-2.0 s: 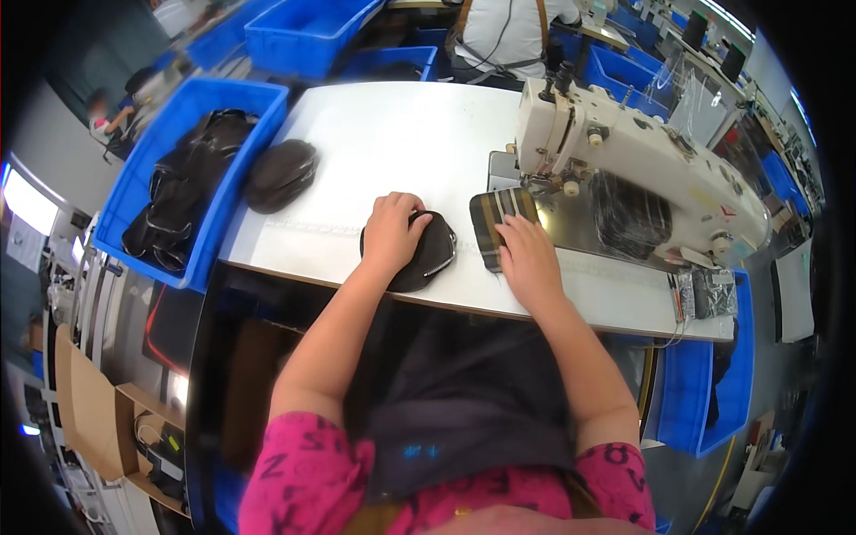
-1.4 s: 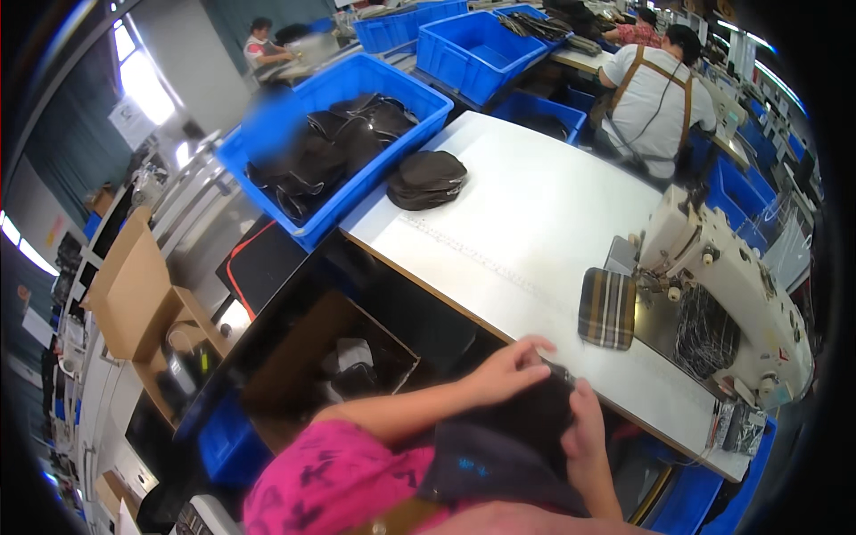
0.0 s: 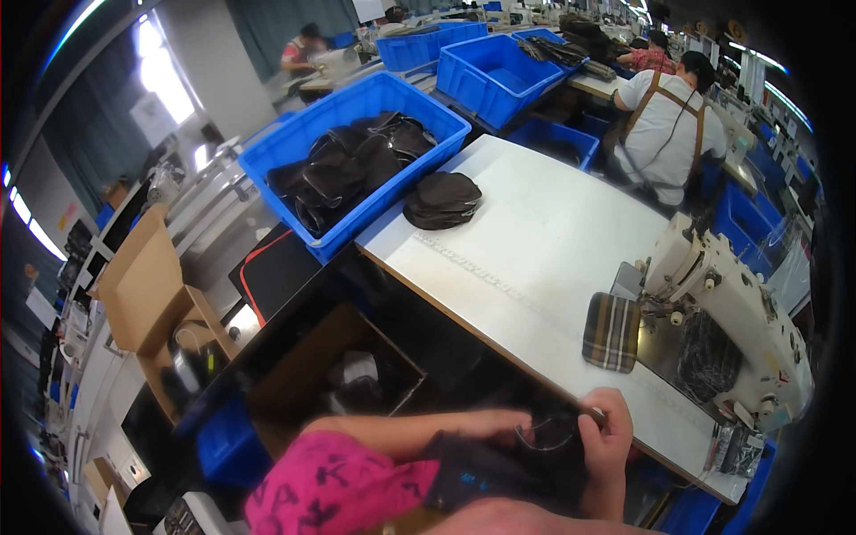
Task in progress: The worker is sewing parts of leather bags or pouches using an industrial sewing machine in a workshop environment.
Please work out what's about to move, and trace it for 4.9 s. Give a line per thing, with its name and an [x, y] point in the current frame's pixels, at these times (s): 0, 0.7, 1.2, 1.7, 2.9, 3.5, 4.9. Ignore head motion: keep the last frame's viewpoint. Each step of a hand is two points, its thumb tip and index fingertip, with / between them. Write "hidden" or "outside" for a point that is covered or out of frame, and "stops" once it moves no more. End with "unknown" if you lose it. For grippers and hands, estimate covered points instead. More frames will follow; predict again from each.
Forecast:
left hand: [528, 424]/[522, 437] [526, 419]/[534, 433] [528, 421]/[536, 435] [528, 421]/[536, 435] [532, 420]/[538, 434] [531, 418]/[536, 433] [531, 421]/[542, 429]
right hand: [583, 421]/[584, 414] outside/[511, 528] outside/[491, 529] outside/[480, 534] outside outside outside

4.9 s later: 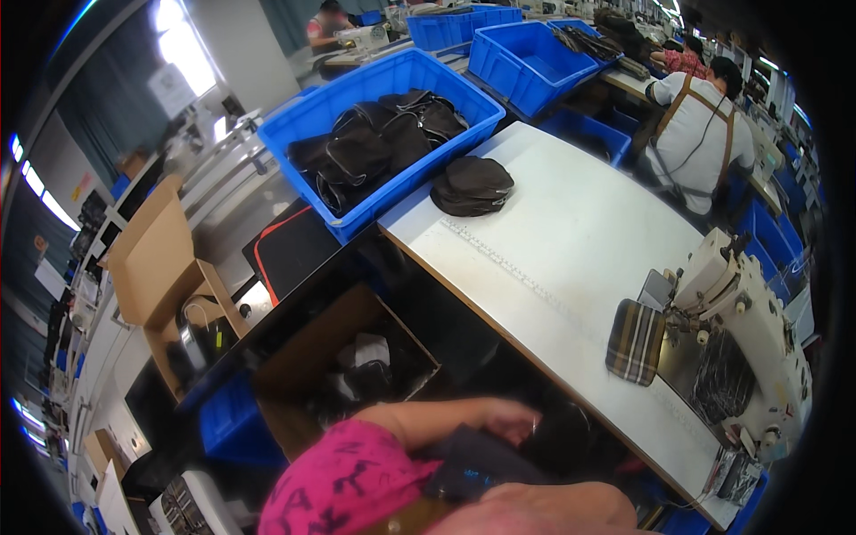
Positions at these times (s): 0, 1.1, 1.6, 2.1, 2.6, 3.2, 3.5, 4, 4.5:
dark brown zippered pouch piece: [563, 432] [566, 432] [567, 434] [563, 434] [573, 440] [556, 415] [567, 399] [580, 387] [571, 395]
left hand: [542, 422]/[552, 431] [546, 423]/[556, 431] [545, 422]/[556, 429] [544, 423]/[553, 431] [546, 421]/[552, 428] [558, 368]/[555, 378] [559, 335]/[575, 355] [599, 349]/[595, 349] [607, 350]/[600, 359]
right hand: outside outside outside outside [604, 409]/[605, 379] [578, 471]/[563, 434] [588, 429]/[585, 409] [604, 389]/[600, 377] [602, 390]/[597, 386]

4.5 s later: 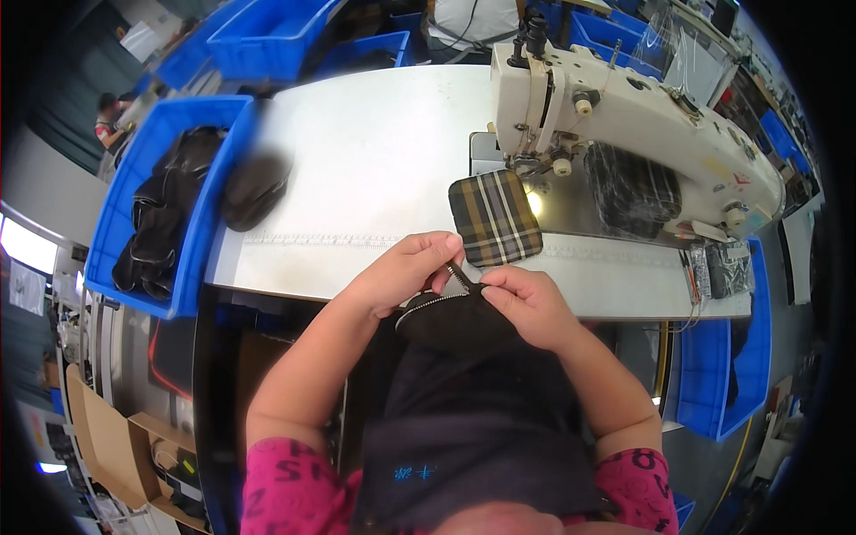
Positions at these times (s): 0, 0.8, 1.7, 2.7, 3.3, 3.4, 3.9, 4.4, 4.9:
dark brown zippered pouch piece: [455, 318] [463, 303] [447, 246] [450, 238] [455, 240] [455, 240] [458, 242] [460, 243] [466, 218]
plaid fabric panel: [495, 218] [495, 218] [488, 220] [495, 237] [497, 269] [498, 270] [500, 270] hidden hidden
left hand: [458, 252]/[459, 264] [454, 250]/[455, 270] [464, 192]/[472, 199] [479, 196]/[483, 187] [482, 193]/[481, 189] [483, 192]/[483, 188] [485, 195]/[481, 189] [488, 193]/[482, 189] [499, 175]/[503, 160]
right hand: [486, 291]/[479, 290] [495, 279]/[488, 275] [498, 249]/[486, 214] [508, 250]/[495, 234] [510, 259]/[502, 242] [510, 259]/[503, 242] [512, 261]/[506, 245] [515, 261]/[510, 246] [523, 238]/[511, 212]

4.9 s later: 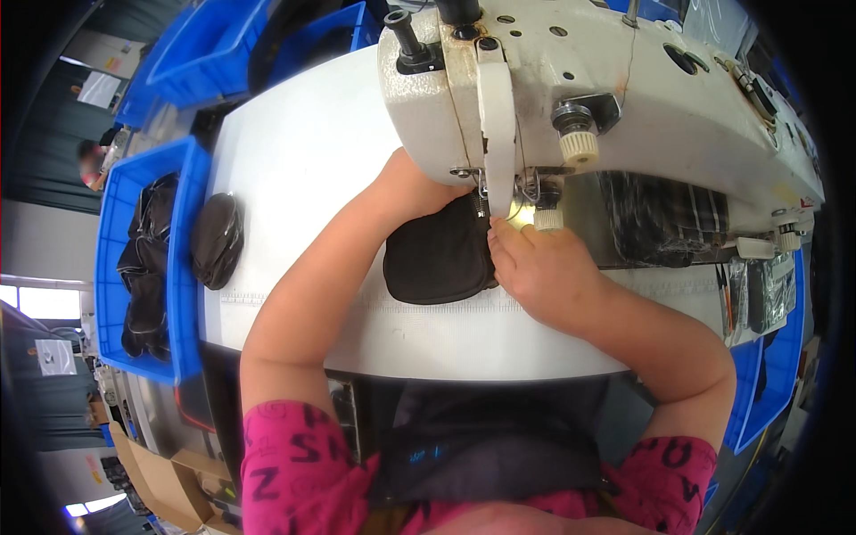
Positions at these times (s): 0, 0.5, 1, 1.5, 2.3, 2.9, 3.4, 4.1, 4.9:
dark brown zippered pouch piece: [437, 250] [436, 235] [433, 206] [432, 204] [431, 187] [432, 185] [425, 174] [429, 168] [420, 165]
left hand: [475, 184]/[480, 160] [470, 161]/[478, 137] [467, 268]/[485, 229] [467, 270]/[481, 232] [466, 245]/[479, 208] [471, 241]/[480, 216] [473, 223]/[478, 199] [470, 213]/[473, 200] [471, 206]/[472, 198]
right hand: [514, 265]/[495, 235] [504, 254]/[498, 225] [499, 271]/[515, 254] [506, 276]/[508, 253] [497, 274]/[494, 242] [492, 277]/[490, 245] [490, 259]/[490, 223] [492, 263]/[483, 227] [482, 257]/[484, 214]

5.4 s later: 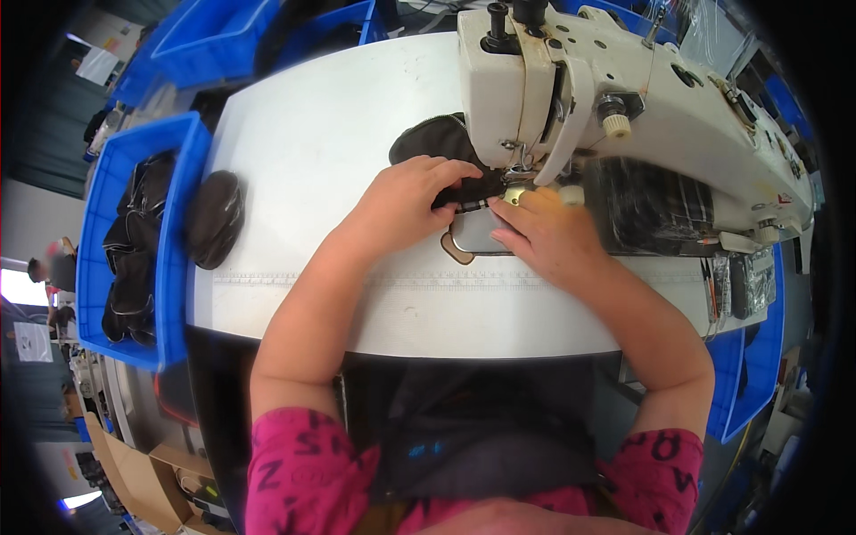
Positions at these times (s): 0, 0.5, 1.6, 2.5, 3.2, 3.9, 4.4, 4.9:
dark brown zippered pouch piece: [444, 156] [444, 162] [441, 182] [437, 172] stops
left hand: [450, 211]/[475, 175] [451, 215]/[471, 179] [467, 212]/[481, 197] [459, 234]/[490, 196] [477, 189]/[472, 182] [472, 201]/[481, 188] [475, 211]/[490, 195] [484, 217]/[493, 188]
right hand: [495, 238]/[498, 204] [488, 251]/[490, 212] [481, 255]/[496, 229] [489, 255]/[491, 225] [517, 229]/[505, 206] [521, 229]/[509, 208] [523, 228]/[512, 212] [527, 225]/[517, 205]

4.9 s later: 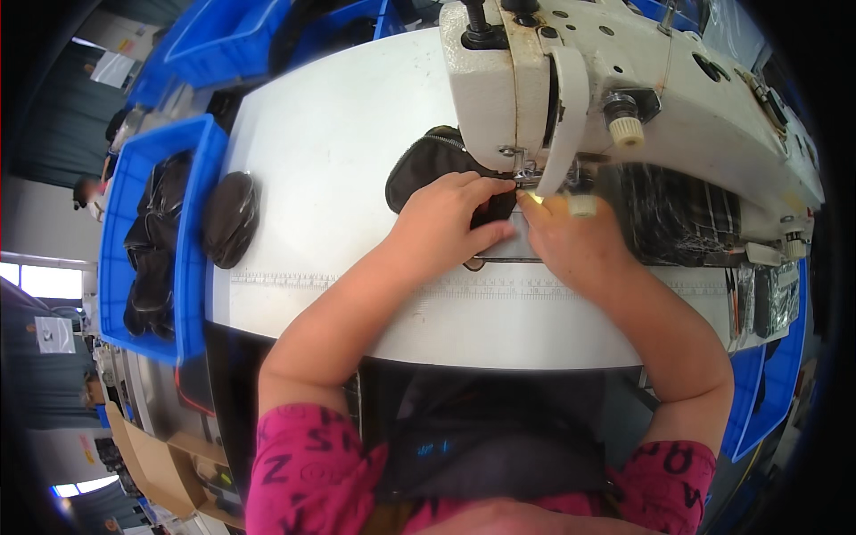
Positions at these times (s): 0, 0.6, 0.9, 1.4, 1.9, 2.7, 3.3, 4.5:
dark brown zippered pouch piece: [444, 171] [446, 174] [442, 196] [456, 200] [449, 201] stops
left hand: [497, 219]/[507, 188] [476, 225]/[487, 198] [477, 212]/[493, 195] [476, 271]/[502, 212] [481, 229]/[506, 207] [480, 233]/[507, 206] [477, 230]/[508, 202] [493, 244]/[507, 222]
right hand: [544, 227]/[533, 206] [519, 256]/[505, 229] [509, 255]/[497, 233] [516, 263]/[515, 252] [516, 272]/[516, 258] [516, 277]/[519, 264] [523, 266]/[521, 252] [522, 284]/[514, 251]

